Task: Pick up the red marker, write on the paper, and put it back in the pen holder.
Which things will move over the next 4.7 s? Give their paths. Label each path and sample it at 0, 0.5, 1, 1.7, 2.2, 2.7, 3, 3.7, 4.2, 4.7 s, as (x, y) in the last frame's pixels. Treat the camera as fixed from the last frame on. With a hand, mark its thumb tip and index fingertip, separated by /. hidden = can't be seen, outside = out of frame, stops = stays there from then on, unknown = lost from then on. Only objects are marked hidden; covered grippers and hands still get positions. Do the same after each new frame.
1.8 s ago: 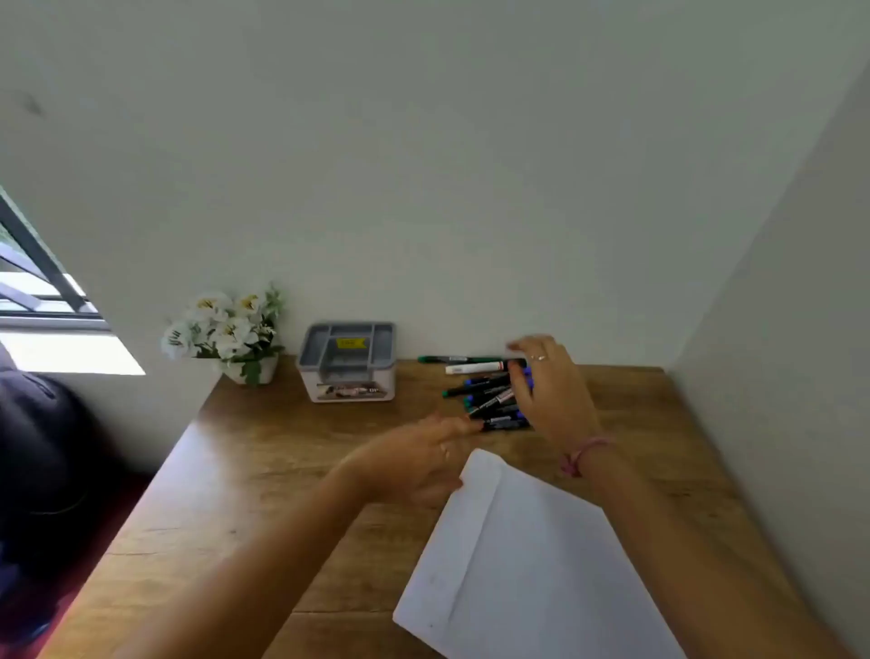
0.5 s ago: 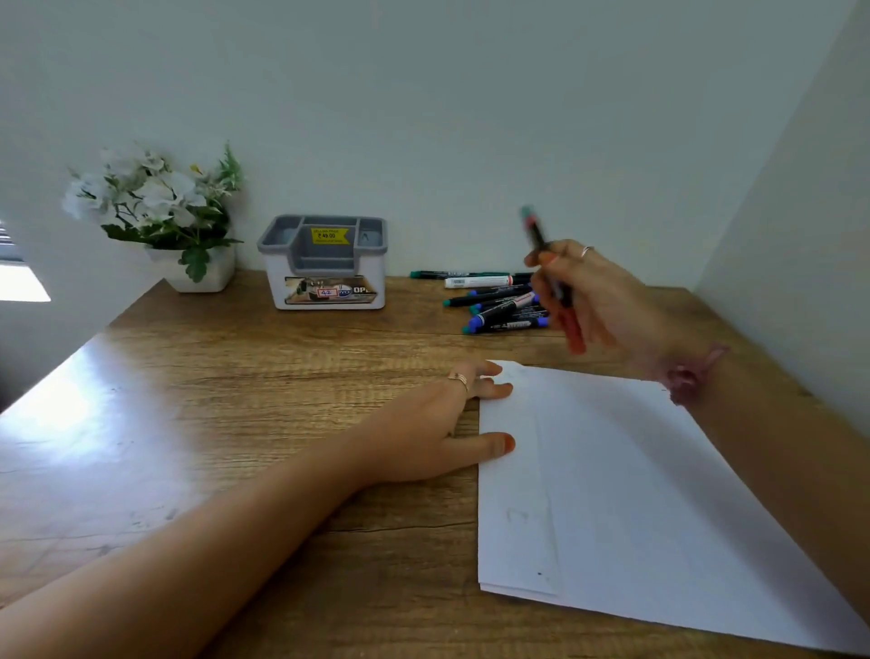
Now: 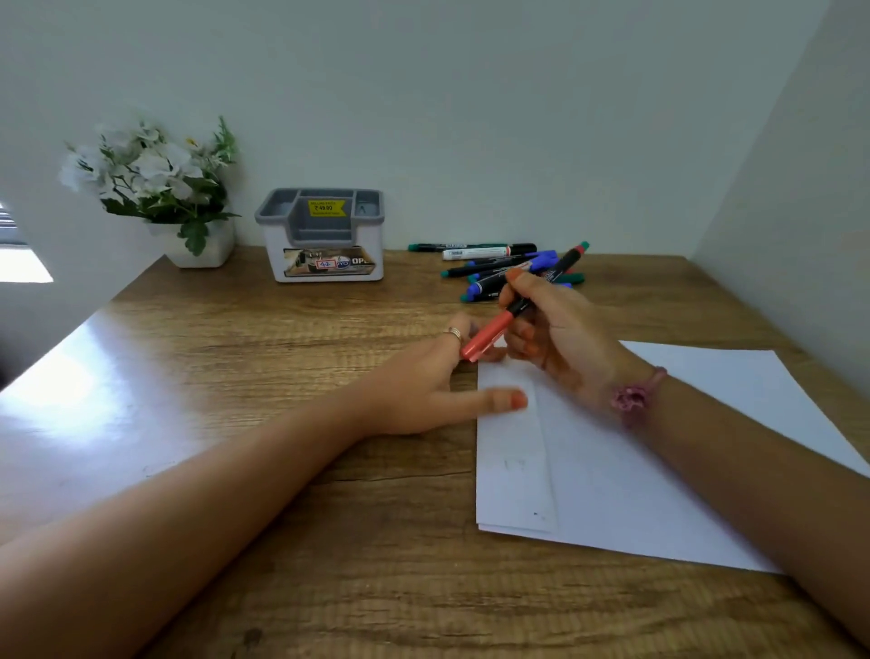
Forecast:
red marker with black barrel: (533, 295) (538, 298) (541, 298) (580, 257) (562, 310) (549, 372) (545, 398) (547, 406) (539, 404) (548, 401)
red marker cap: (487, 336) (485, 336) (485, 329) (449, 314) (454, 349) (461, 372) (457, 373) stops
left hand: (524, 391)/(499, 343) (493, 338)/(486, 349) (487, 330)/(478, 348) (492, 341)/(480, 329) (503, 417)/(482, 335) (501, 440)/(481, 371) (492, 457)/(479, 358) (493, 479)/(474, 367) (491, 477)/(477, 359) (497, 486)/(479, 359)
right hand: (507, 269)/(499, 304) (501, 323)/(476, 310) (503, 322)/(477, 313) (557, 249)/(535, 271) (528, 332)/(520, 339) (538, 439)/(505, 416) (511, 447)/(497, 451) (511, 463)/(504, 460) (498, 458)/(498, 464) (507, 459)/(505, 457)

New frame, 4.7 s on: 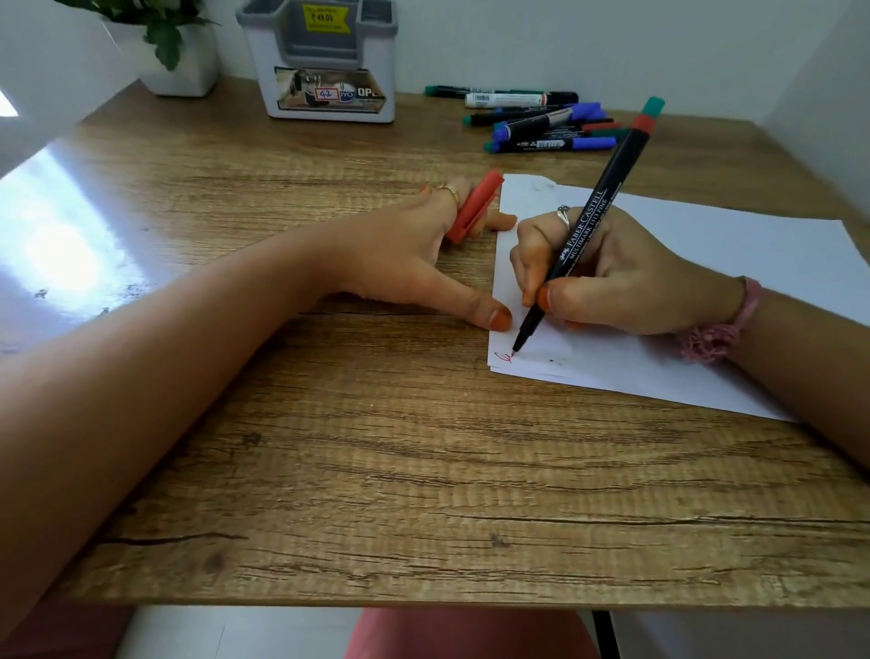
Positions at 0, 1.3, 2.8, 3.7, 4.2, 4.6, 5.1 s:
red marker with black barrel: (589, 226) (592, 211) (676, 106) (550, 101) (536, 126) (531, 128) (466, 85)
red marker cap: (474, 207) (475, 203) (482, 151) (451, 60) (459, 86) (457, 81) outside
left hand: (516, 323)/(504, 203) (508, 310)/(506, 205) (503, 169)/(468, 194) (443, 88)/(442, 29) (429, 95)/(439, 64) (444, 103)/(451, 62) (416, 51)/(406, 14)
right hand: (531, 294)/(528, 292) (530, 282)/(525, 284) (621, 114)/(633, 115) (586, 138)/(593, 131) (555, 160)/(552, 156) (549, 164)/(548, 164) (494, 239)/(493, 211)

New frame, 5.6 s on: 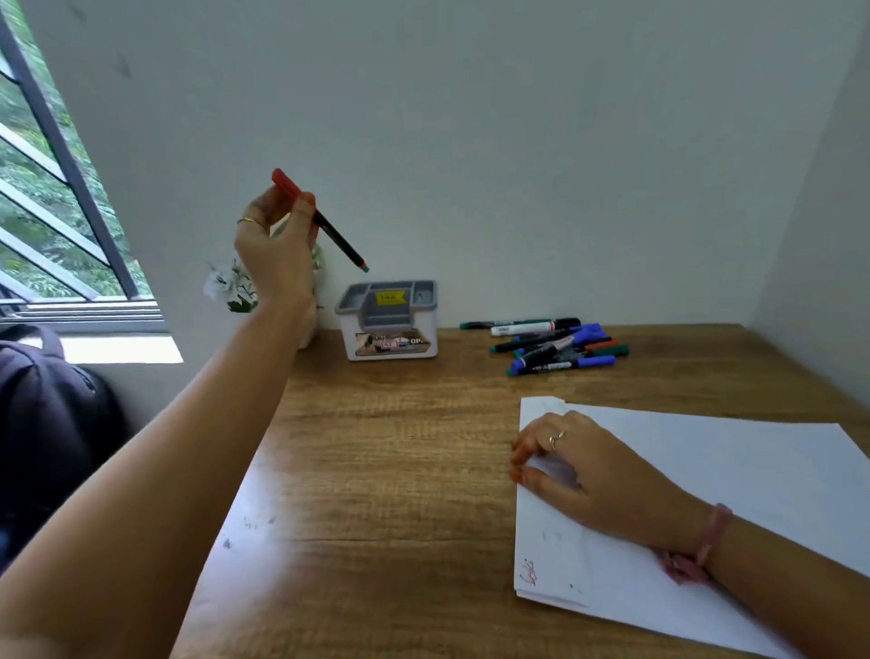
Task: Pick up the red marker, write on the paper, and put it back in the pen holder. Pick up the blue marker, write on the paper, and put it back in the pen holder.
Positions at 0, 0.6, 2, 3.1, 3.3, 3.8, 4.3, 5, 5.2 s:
red marker with black barrel: (325, 224) (350, 269) (355, 287) stops
red marker cap: (290, 187) (341, 235) (348, 258) stops
thick blue marker with black and white barrel: (555, 349) (555, 349) (555, 349) (534, 326) (509, 310) (541, 403) (607, 395) (732, 341) (702, 363)
wide blue marker cap: (587, 334) (587, 334) (587, 334) (564, 324) (548, 313) (571, 446) (528, 413) (461, 371) (462, 390)
left hand: (309, 198)/(292, 192) (347, 238)/(332, 229) (466, 295)/(464, 288) (508, 326)/(503, 316) (477, 300)/(473, 295) (517, 361)/(519, 347) (554, 431)/(543, 425) (472, 378)/(481, 398) (494, 409)/(487, 410)
right hand: (515, 470)/(509, 461) (516, 466)/(505, 467) (533, 440)/(525, 433) (579, 386)/(572, 380) (575, 376)/(563, 370) (521, 422)/(519, 402) (589, 371)/(567, 396) (705, 331)/(669, 339) (653, 383)/(628, 366)

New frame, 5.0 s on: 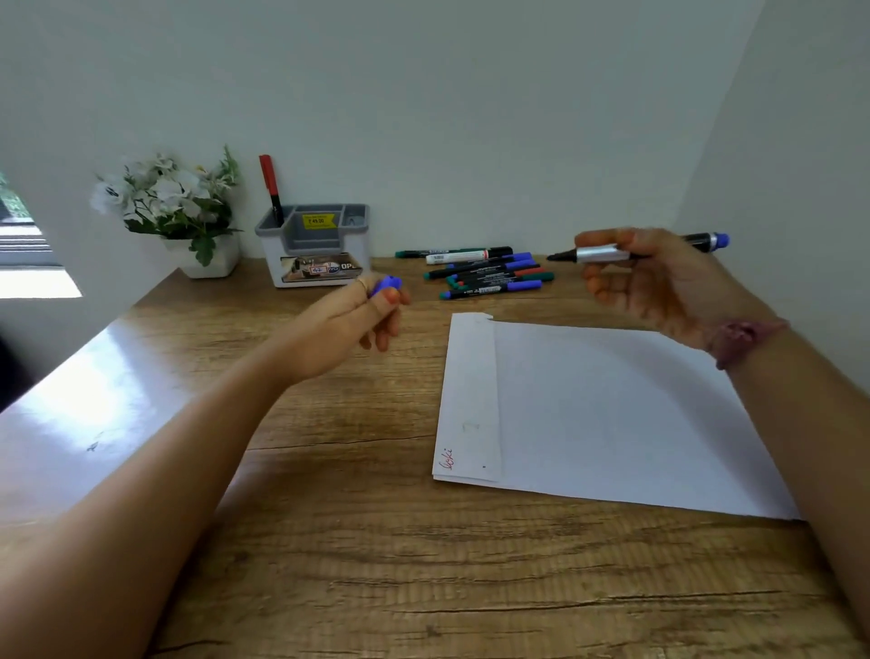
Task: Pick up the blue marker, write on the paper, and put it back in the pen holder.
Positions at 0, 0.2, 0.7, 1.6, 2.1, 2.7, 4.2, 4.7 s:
thick blue marker with black and white barrel: (636, 249) (610, 271) (482, 324) (472, 355) (470, 357) (473, 353) (472, 347) (525, 277)
wide blue marker cap: (387, 285) (390, 308) (413, 339) (415, 341) (414, 341) (414, 341) (415, 339) (406, 320)
left hand: (396, 288)/(407, 309) (420, 321)/(415, 324) (453, 398)/(427, 346) (452, 403)/(433, 340) (461, 414)/(430, 353) (466, 404)/(430, 351) (457, 405)/(429, 338) (443, 340)/(428, 333)
right hand: (614, 239)/(580, 244) (566, 289)/(545, 274) (465, 362)/(457, 366) (447, 403)/(453, 401) (444, 404)/(451, 402) (445, 400)/(453, 398) (443, 390)/(447, 391) (502, 280)/(474, 283)

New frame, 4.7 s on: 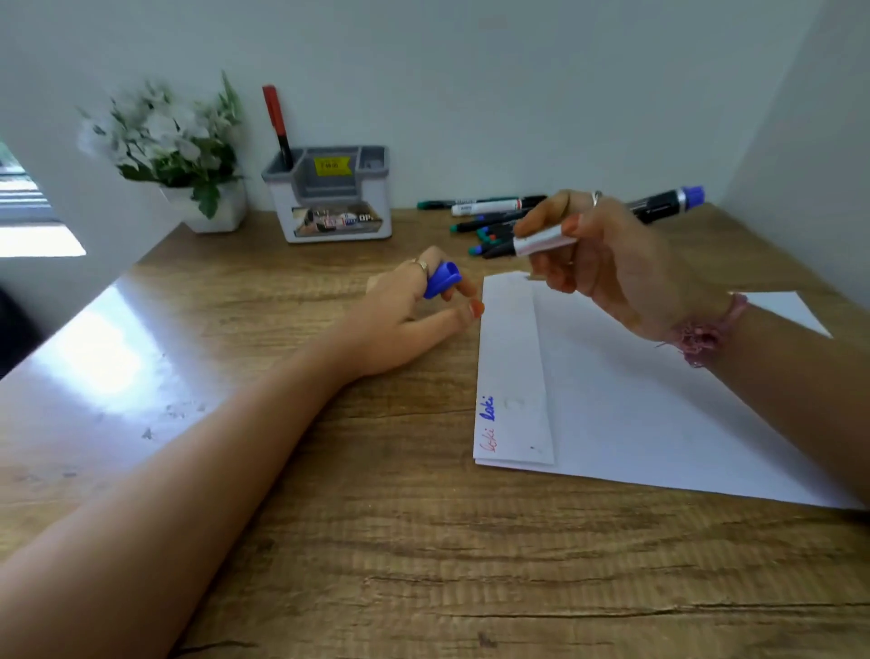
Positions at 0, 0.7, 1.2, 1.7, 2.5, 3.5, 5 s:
thick blue marker with black and white barrel: (595, 224) (545, 247) (520, 246) (512, 266) (514, 276) (490, 257) (292, 142)
wide blue marker cap: (442, 280) (437, 275) (442, 244) (441, 261) (446, 270) (429, 226) (283, 103)
left hand: (482, 303)/(462, 295) (467, 288)/(454, 287) (451, 247)/(463, 231) (450, 265)/(461, 243) (457, 273)/(469, 267) (446, 237)/(429, 216) (296, 108)/(268, 91)
right hand: (557, 230)/(524, 235) (522, 258)/(529, 232) (538, 250)/(552, 232) (529, 273)/(534, 259) (532, 279)/(515, 268) (511, 259)/(497, 293) (524, 300)/(483, 290)

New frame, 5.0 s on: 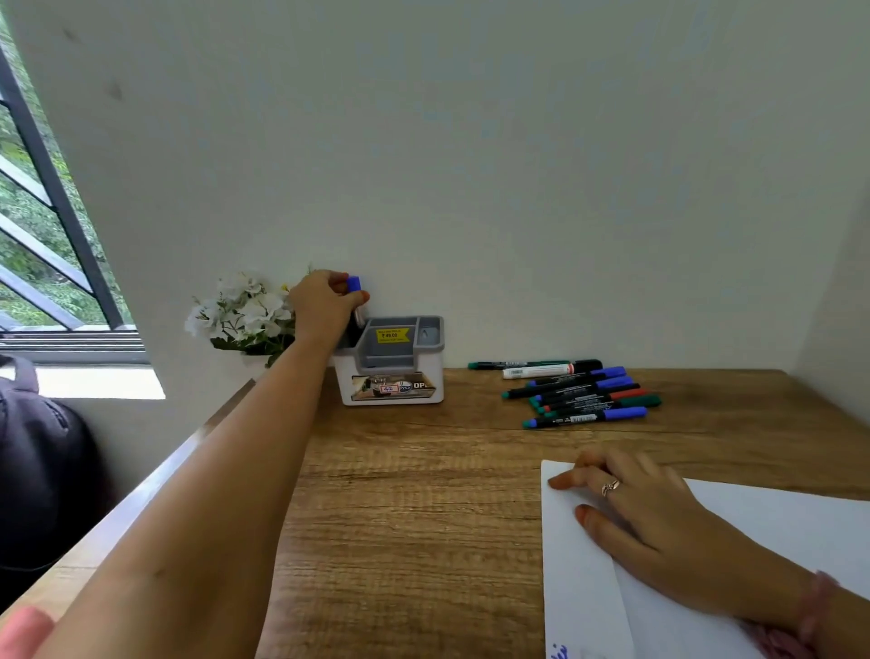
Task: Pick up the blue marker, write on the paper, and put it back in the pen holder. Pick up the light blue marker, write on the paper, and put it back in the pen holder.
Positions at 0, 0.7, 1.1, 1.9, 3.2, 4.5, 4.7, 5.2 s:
thin light blue marker with teal end: (585, 419) (585, 419) (585, 419) (603, 411) (636, 468) (639, 468) (661, 465) (680, 457)
slim light blue marker cap: (625, 413) (625, 413) (625, 413) hidden (556, 491) (559, 490) (549, 496) (493, 457)
left hand: (365, 290)/(344, 275) (547, 418)/(543, 394) (540, 425)/(532, 413) (581, 454)/(566, 398) (604, 535)/(564, 522) (613, 508)/(548, 538) (620, 528)/(542, 538) (553, 543)/(536, 479)
right hand: (593, 513)/(544, 485) (592, 514)/(545, 478) (586, 509)/(544, 477) (608, 433)/(599, 422) (606, 485)/(560, 496) (630, 505)/(573, 483) (636, 504)/(591, 491) (648, 535)/(628, 510)

